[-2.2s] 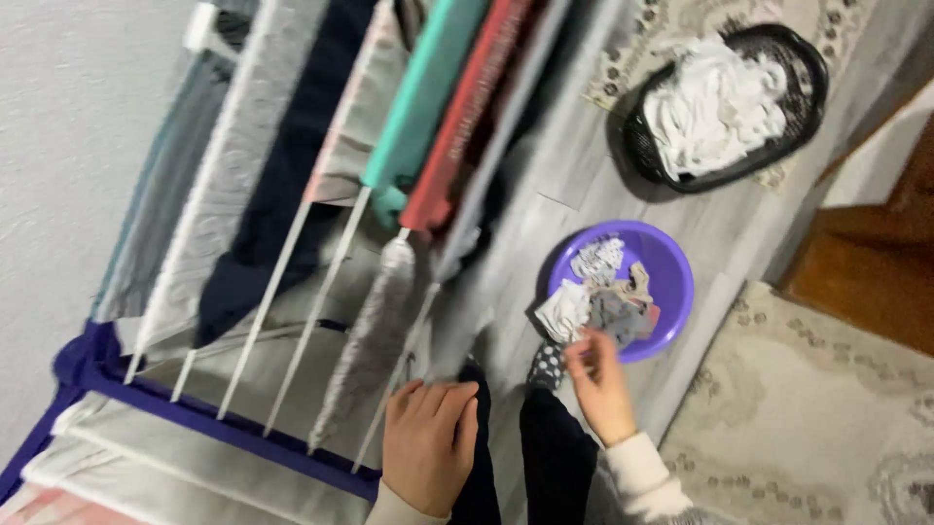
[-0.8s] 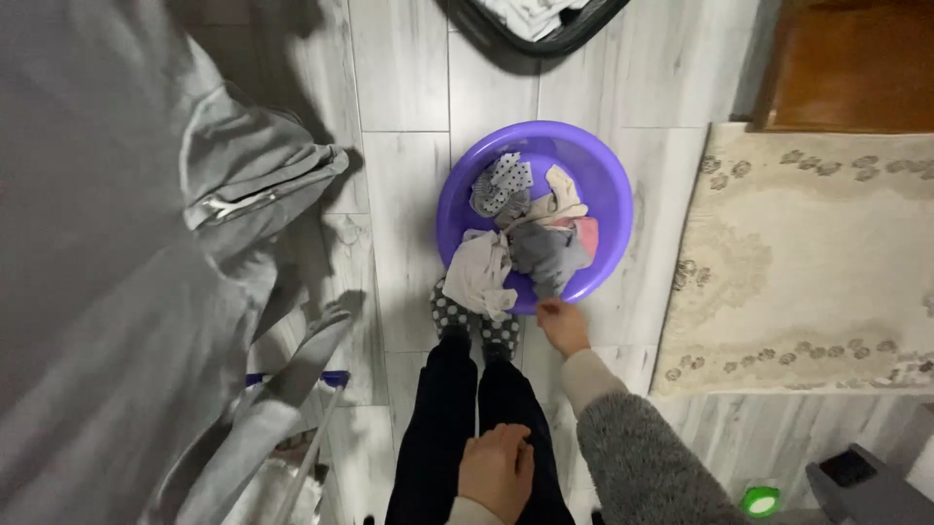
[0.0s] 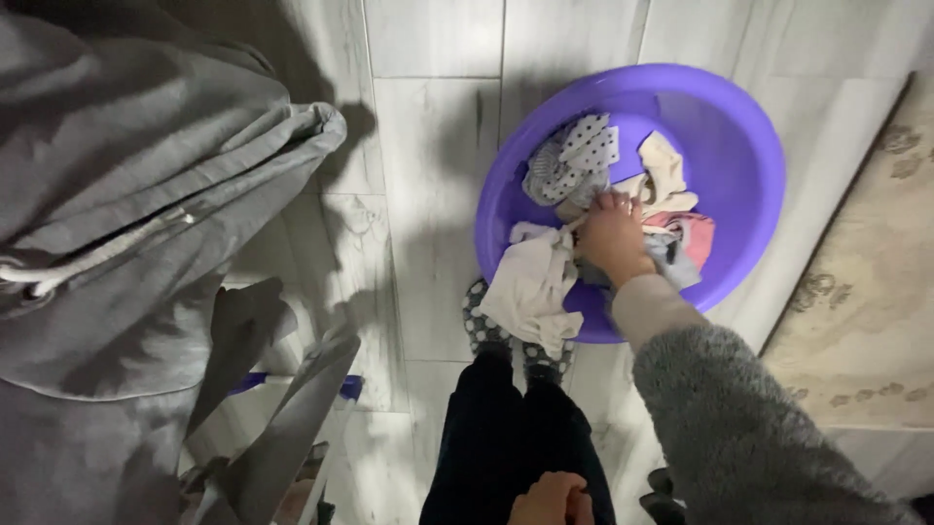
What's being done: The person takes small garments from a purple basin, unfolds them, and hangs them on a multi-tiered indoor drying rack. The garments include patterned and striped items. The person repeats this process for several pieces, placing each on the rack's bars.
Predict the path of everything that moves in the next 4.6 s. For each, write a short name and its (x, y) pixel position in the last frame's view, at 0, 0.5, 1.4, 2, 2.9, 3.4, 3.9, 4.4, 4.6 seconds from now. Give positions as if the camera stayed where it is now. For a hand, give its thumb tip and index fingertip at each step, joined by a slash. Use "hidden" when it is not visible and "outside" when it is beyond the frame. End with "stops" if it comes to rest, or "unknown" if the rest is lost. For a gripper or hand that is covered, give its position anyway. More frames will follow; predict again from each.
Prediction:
left hand: (584, 513)/(586, 484) (567, 510)/(568, 501) unknown
right hand: (579, 232)/(592, 199) (591, 254)/(604, 214) unknown

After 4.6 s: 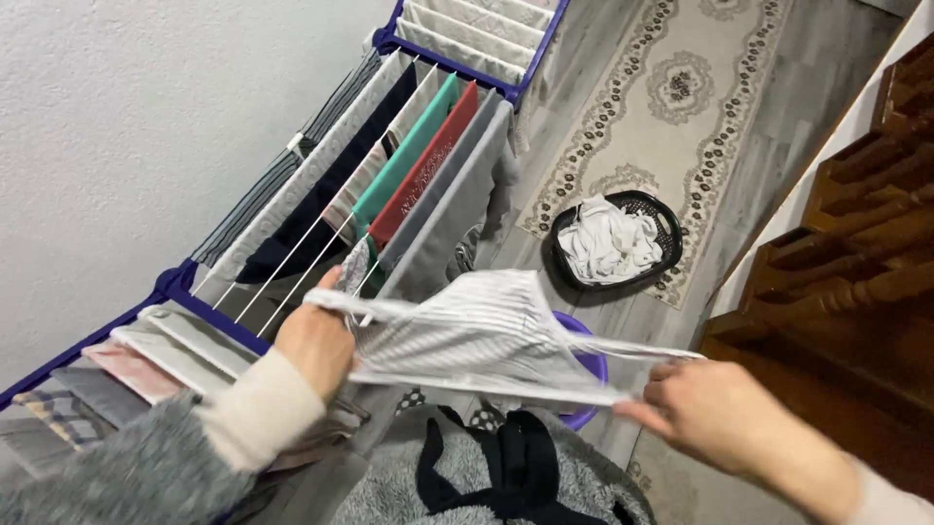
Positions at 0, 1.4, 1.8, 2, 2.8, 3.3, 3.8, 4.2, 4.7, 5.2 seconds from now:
gray and white striped underwear: (486, 338) (497, 394) (500, 346) (510, 358) (507, 355) (508, 354) (514, 365) (516, 364) (501, 309) (507, 365)
left hand: (345, 364)/(321, 354) (378, 392)/(365, 400) (344, 358)/(339, 346) (390, 367)/(386, 353) (394, 346)/(397, 343) (396, 349)/(396, 340) (402, 354)/(393, 344) (404, 362)/(397, 351) (360, 346)/(346, 340) (390, 363)/(401, 356)
right hand: (611, 412)/(658, 423) (609, 391)/(615, 399) (660, 375)/(663, 364) (622, 372)/(631, 365) (615, 368)/(605, 349) (628, 361)/(611, 347) (639, 369)/(637, 358) (637, 369)/(624, 364) (634, 360)/(647, 362) (616, 384)/(600, 382)

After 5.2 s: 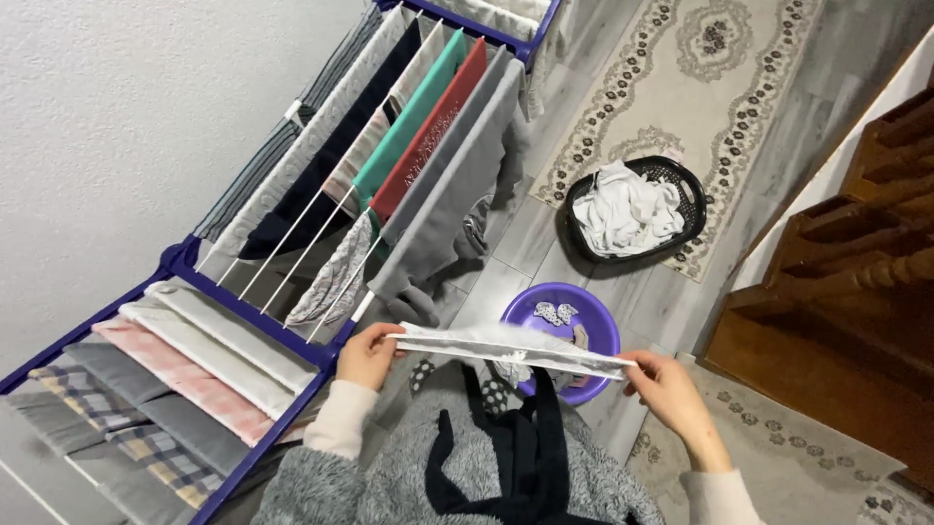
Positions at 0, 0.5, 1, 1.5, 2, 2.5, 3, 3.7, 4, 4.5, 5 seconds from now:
gray and white striped underwear: (511, 347) (474, 361) (471, 360) (487, 321) (467, 296) (481, 302) (506, 302) (504, 334) (502, 307) (496, 309) (479, 328)
left hand: (391, 343)/(403, 336) (393, 387)/(389, 393) (419, 362)/(415, 369) (427, 302)/(433, 298) (357, 285)/(367, 298) (335, 264)/(339, 274) (419, 298)/(421, 302) (447, 313)/(463, 318) (418, 297)/(428, 271) (378, 282)/(377, 256) (358, 294)/(343, 276)
right hand: (625, 369)/(609, 366) (566, 371)/(562, 369) (515, 309)/(517, 312) (565, 283)/(540, 297) (582, 266)/(560, 295) (642, 272)/(620, 297) (594, 270)/(577, 294) (593, 271)/(579, 294) (594, 274)/(586, 283) (627, 288)/(620, 278) (621, 306)/(619, 302)

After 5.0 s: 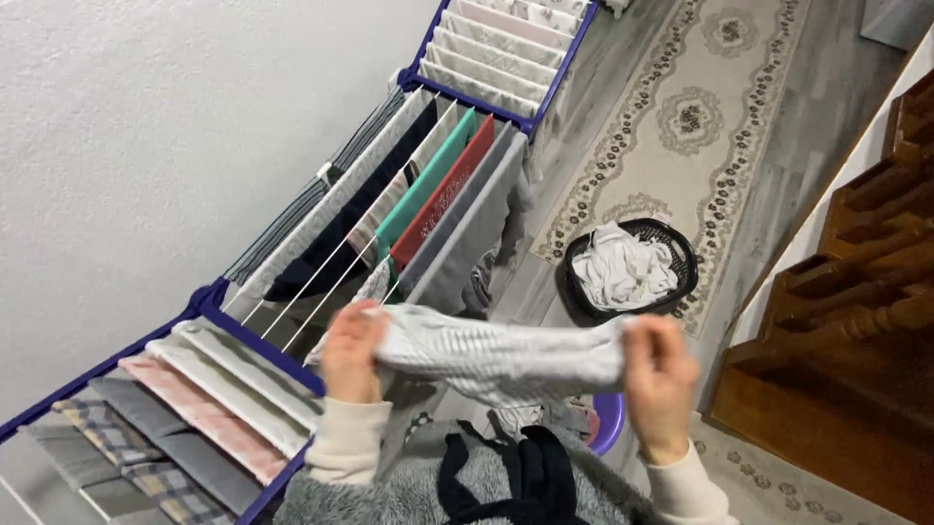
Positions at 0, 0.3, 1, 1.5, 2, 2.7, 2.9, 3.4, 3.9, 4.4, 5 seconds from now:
gray and white striped underwear: (504, 356) (515, 397) (486, 396) (499, 388) (493, 403) (524, 369) (553, 387) (538, 368) (503, 409) (544, 381) (513, 364)
left hand: (390, 326)/(376, 310) (466, 402)/(459, 381) (459, 364)/(461, 367) (510, 402)/(498, 394) (501, 407)/(497, 398) (435, 365)/(432, 358) (431, 368)/(429, 357) (384, 346)/(394, 344) (506, 388)/(495, 374) (486, 430)/(481, 414) (404, 378)/(401, 374)
right hand: (633, 331)/(630, 330) (566, 380)/(558, 376) (513, 392)/(517, 402) (495, 422)/(498, 386) (535, 420)/(521, 399) (653, 356)/(638, 352) (700, 347)/(685, 356) (704, 308)/(697, 313) (501, 425)/(516, 411) (592, 349)/(584, 343) (631, 326)/(626, 334)

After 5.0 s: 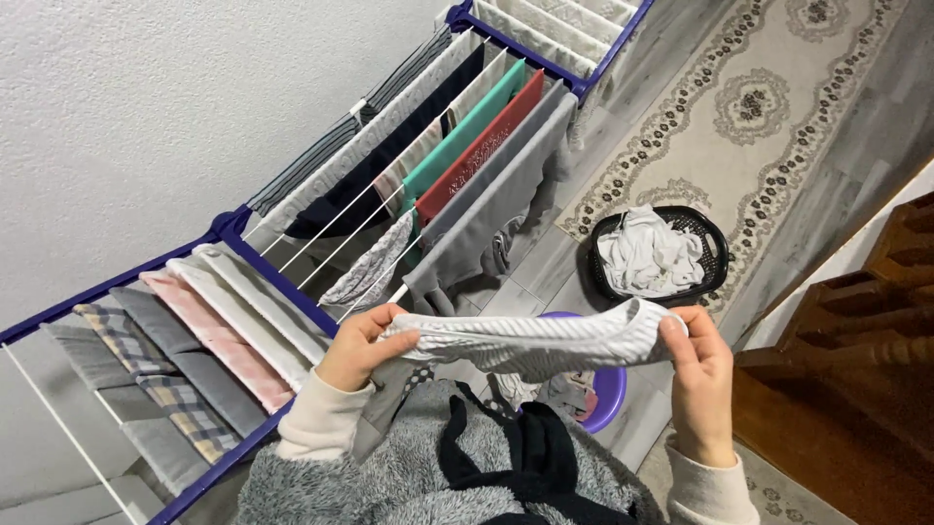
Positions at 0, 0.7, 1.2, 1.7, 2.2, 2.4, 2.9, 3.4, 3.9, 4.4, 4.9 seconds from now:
gray and white striped underwear: (533, 340) (523, 351) (531, 353) (489, 349) (522, 379) (518, 377) (532, 365) (612, 324) (569, 377) (562, 363) (560, 362)
left hand: (417, 337)/(415, 332) (454, 305)/(456, 310) (395, 300)/(402, 323) (533, 373)/(526, 361) (524, 383)/(506, 383) (498, 377)/(487, 383) (430, 352)/(432, 348) (403, 311)/(403, 322) (539, 390)/(546, 379) (453, 346)/(465, 326) (460, 342)/(462, 327)
right hand: (666, 320)/(658, 328) (619, 325)/(640, 315) (686, 332)/(695, 324) (565, 369)/(551, 324) (551, 381)/(550, 370) (568, 377)/(553, 360) (636, 363)/(606, 328) (686, 358)/(668, 320) (574, 376)/(569, 351) (649, 368)/(650, 328) (670, 363)/(656, 330)

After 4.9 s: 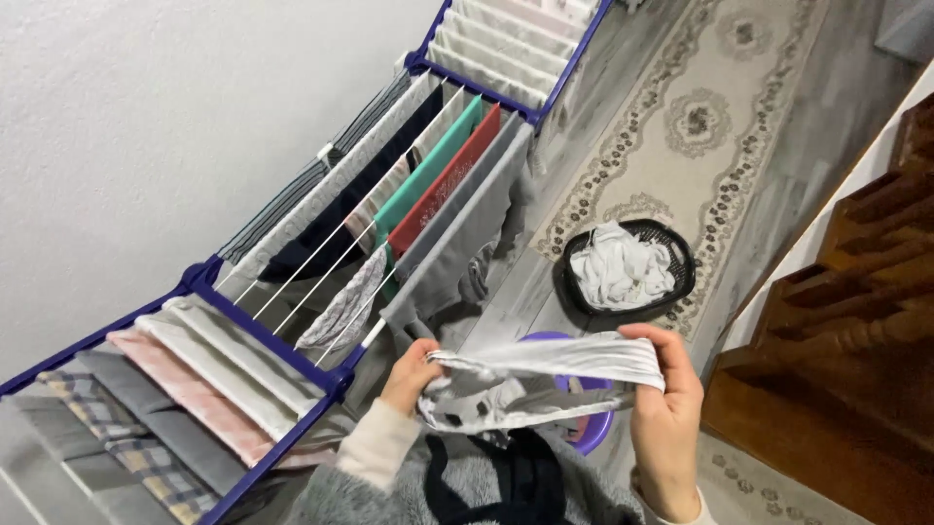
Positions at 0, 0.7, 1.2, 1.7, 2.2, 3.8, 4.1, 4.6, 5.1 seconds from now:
gray and white striped underwear: (537, 375) (527, 396) (427, 344) (358, 353) (303, 379) (322, 290) (317, 281) (307, 275) (293, 274)
left hand: (441, 367)/(442, 352) (394, 440)/(406, 408) (301, 393)/(300, 379) (211, 384)/(227, 366) (176, 360)/(197, 346) (304, 301)/(315, 306) (300, 298)/(302, 307) (280, 289)/(293, 295) (265, 289)/(283, 288)
right hand: (635, 362)/(618, 332) (663, 374)/(643, 339) (558, 398)/(542, 387) (491, 369)/(468, 338) (428, 364)/(413, 359) unknown

